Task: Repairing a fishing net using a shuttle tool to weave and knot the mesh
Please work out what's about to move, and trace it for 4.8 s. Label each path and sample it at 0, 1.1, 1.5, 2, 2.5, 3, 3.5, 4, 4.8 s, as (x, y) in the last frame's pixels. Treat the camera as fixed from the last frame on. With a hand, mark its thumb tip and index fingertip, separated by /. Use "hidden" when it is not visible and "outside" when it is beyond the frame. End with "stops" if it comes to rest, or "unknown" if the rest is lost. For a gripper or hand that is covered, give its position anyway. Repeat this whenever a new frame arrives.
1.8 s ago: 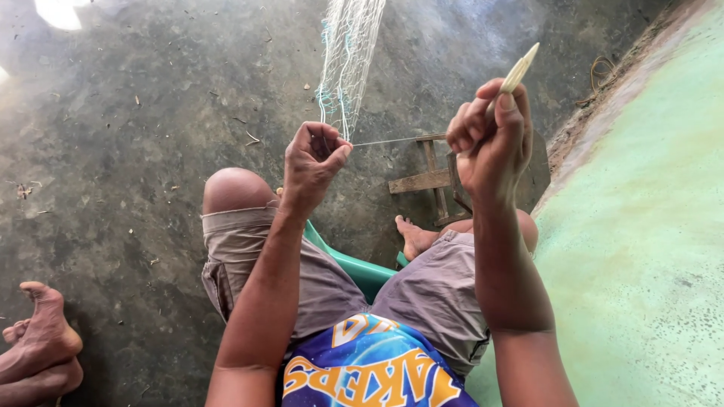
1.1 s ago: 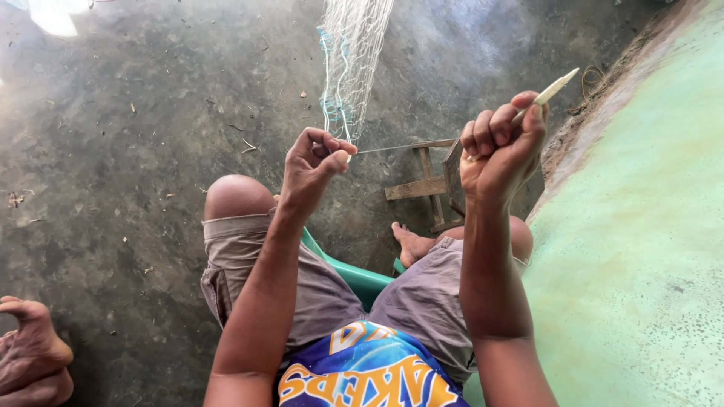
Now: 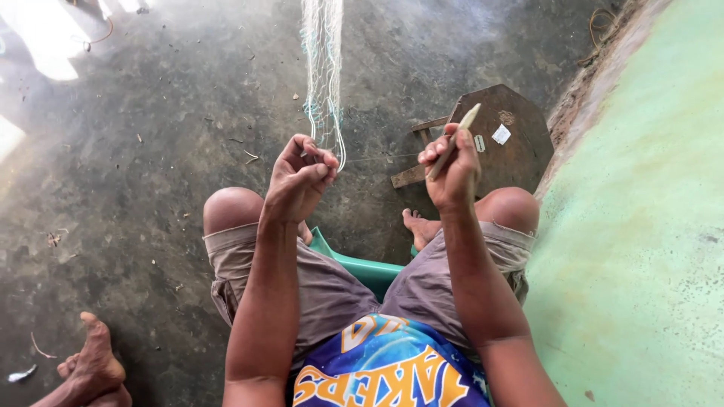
white fishing net: (324, 74) (328, 35) (338, 42) (338, 52) (342, 55) (344, 66) (345, 68) (340, 71) (336, 77)
cream netting shuttle: (454, 142) hidden hidden (353, 181) (406, 181) (392, 183) (378, 186) (363, 188) (372, 190)
razor blade: (480, 144) (480, 144) (476, 141) (453, 143) (422, 146) (378, 151) (366, 155) stops
left hand: (326, 168)/(311, 149) (324, 157)/(304, 143) (333, 151)/(316, 141) (344, 155)/(327, 148) (349, 160)/(335, 150) (357, 159)/(339, 150) (364, 159)/(345, 151) (360, 161)/(342, 151) (355, 162)/(337, 153)
right hand: (462, 132)/(450, 128) (461, 147)/(487, 145) (442, 160)/(479, 145) (453, 152)/(456, 151) (404, 151)/(405, 148) (380, 155)/(380, 152) (366, 161)/(367, 157) (368, 153)/(364, 154) (364, 151)/(361, 155)

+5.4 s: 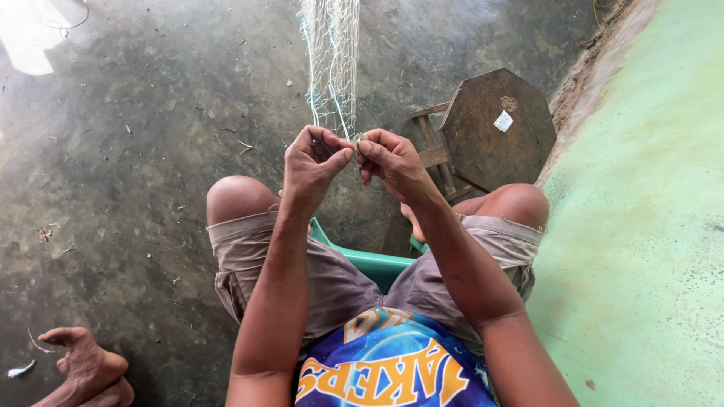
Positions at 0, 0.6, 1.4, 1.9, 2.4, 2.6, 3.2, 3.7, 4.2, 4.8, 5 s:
white fishing net: (333, 66) (313, 50) (297, 39) outside outside (274, 6) (279, 4) (294, 7) (281, 8) (290, 4) outside
cream netting shuttle: (368, 179) (361, 177) (345, 187) (401, 167) (435, 157) (425, 153) (326, 129) (316, 122) (317, 141) (307, 103) (313, 93)
razor blade: (360, 142) (416, 138) (478, 129) stops
left hand: (355, 150)/(337, 142) (324, 145)/(303, 137) (270, 160)/(282, 139) (276, 128)/(266, 123) (246, 131)/(248, 124) (261, 138)/(260, 133) (280, 133)/(284, 139) (290, 135)/(291, 142) stops
right hand: (362, 142)/(359, 148) (420, 143)/(417, 129) (337, 200)/(350, 148) (387, 163)/(390, 157) (441, 162)/(425, 140) (438, 156)/(418, 132) (333, 140)/(339, 139) (322, 130)/(328, 135) (318, 127)/(318, 129) (317, 103)/(322, 96) (343, 85)/(333, 78)

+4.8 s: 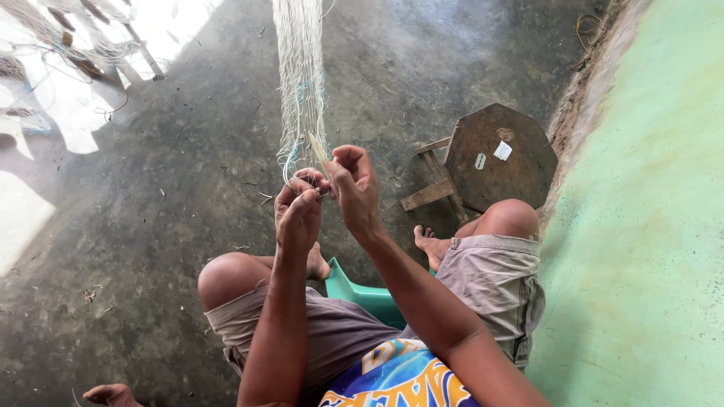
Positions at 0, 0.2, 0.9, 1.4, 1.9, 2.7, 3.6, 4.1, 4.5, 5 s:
white fishing net: (302, 84) (298, 80) (288, 93) (282, 98) (264, 95) (255, 93) (290, 90) (290, 88) (284, 84) (278, 100)
cream netting shuttle: (322, 161) (327, 151) (419, 178) (331, 282) (323, 270) (329, 261) (315, 175) (308, 180) (326, 167) (397, 152)
left hand: (310, 192)/(313, 195) (307, 192)/(312, 195) (297, 183)/(291, 182) (312, 188)/(296, 194) (284, 190)/(272, 191) (265, 191)/(255, 193) (297, 181)/(286, 183) (307, 181)/(294, 184) (306, 176)/(297, 180) (269, 176)/(281, 179)
right hand: (331, 160)/(335, 153) (352, 142)/(343, 136) (433, 176)/(419, 171) (328, 292)/(318, 278) (322, 280)/(312, 267) (330, 271)/(321, 262) (332, 178)/(330, 172) (316, 178)/(312, 174) (327, 168)/(315, 158) (411, 146)/(393, 143)

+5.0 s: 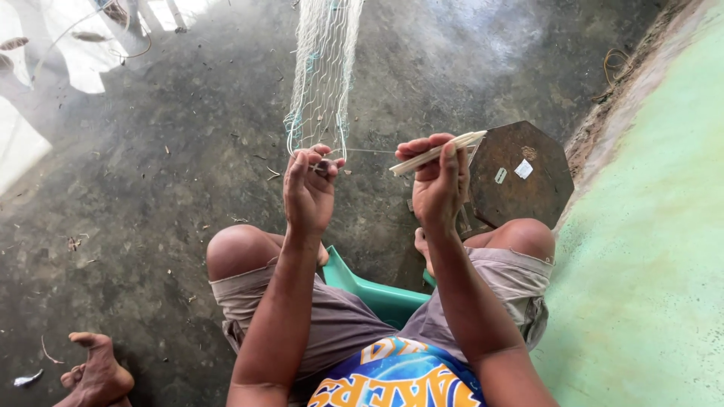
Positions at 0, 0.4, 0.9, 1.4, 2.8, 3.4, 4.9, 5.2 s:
white fishing net: (324, 77) (329, 88) (325, 103) (322, 102) (307, 74) (280, 66) (310, 71) (302, 79)
cream netting shuttle: (438, 153) (386, 220) (366, 249) (399, 232) (435, 146) (424, 165) (349, 130) (350, 134)
left hand: (300, 154)/(311, 159) (301, 163)/(316, 167) (303, 178)/(316, 183) (322, 177)/(314, 175) (312, 161)/(305, 168) (267, 156)/(270, 154) (318, 158)/(301, 160) (318, 159)/(302, 161)
right hand: (454, 149)/(435, 143) (385, 223)/(368, 221) (366, 244)/(351, 251) (399, 221)/(387, 227) (449, 133)/(430, 134) (433, 155)/(414, 157) (318, 145)/(324, 147) (323, 145)/(327, 150)

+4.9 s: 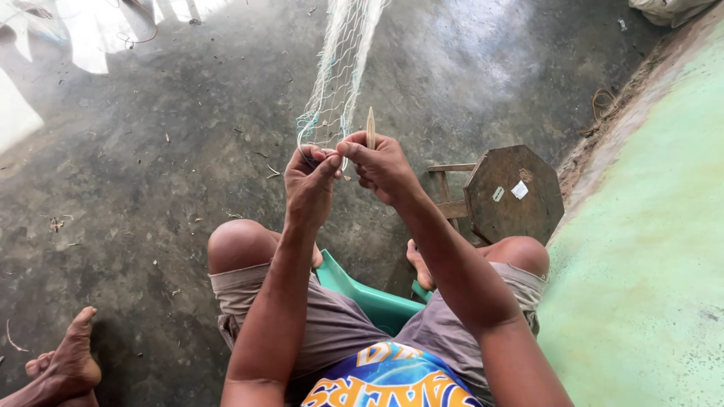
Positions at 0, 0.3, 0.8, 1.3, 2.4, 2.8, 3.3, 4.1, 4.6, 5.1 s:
white fishing net: (340, 74) (333, 80) (340, 82) (334, 75) (321, 123) (338, 73) (347, 76) (352, 72) (358, 66) (348, 76)
cream netting shuttle: (371, 133) (372, 137) (371, 140) (440, 118) (287, 52) (202, 144) (360, 166) (359, 156) (348, 143) (401, 159)
right hand: (340, 144)/(344, 147) (345, 145)/(347, 150) (346, 147)/(348, 155) (436, 106)/(412, 103) (288, 76)/(278, 66) (231, 159)/(229, 164) (362, 173)/(363, 155) (356, 160)/(362, 160) (342, 145)/(352, 136) (403, 163)/(404, 163)

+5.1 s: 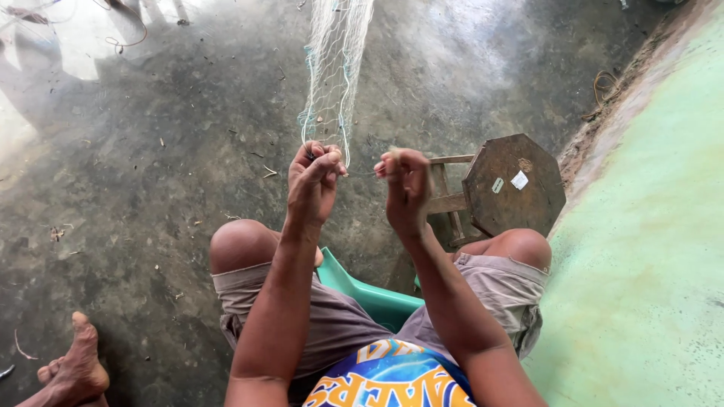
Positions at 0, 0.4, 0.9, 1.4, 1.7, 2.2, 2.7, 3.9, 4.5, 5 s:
white fishing net: (334, 72) (338, 71) (338, 70) (343, 70) (338, 75) (340, 79) (344, 83) (335, 74) (318, 67) (322, 64)
cream netting shuttle: (391, 156) (351, 157) (347, 154) (352, 160) (392, 200) (378, 274) (364, 295) (422, 227) (405, 205) hidden
left hand: (337, 155)/(318, 152) (336, 157)/(319, 153) (339, 160)/(324, 154) (349, 155)/(329, 154) (347, 155)/(326, 152) (343, 163)/(326, 155) (345, 173)/(330, 168) (329, 165)/(320, 158) (297, 157)/(297, 153) (309, 167)/(306, 169)
right hand: (393, 161)/(395, 160) (355, 164)/(360, 152) (348, 159)/(351, 147) (341, 161)/(349, 141) (394, 208)/(383, 190) (370, 273)/(358, 265) (361, 295)/(348, 289) (428, 232)/(407, 221) (412, 209)/(383, 197) (349, 134)/(342, 143)

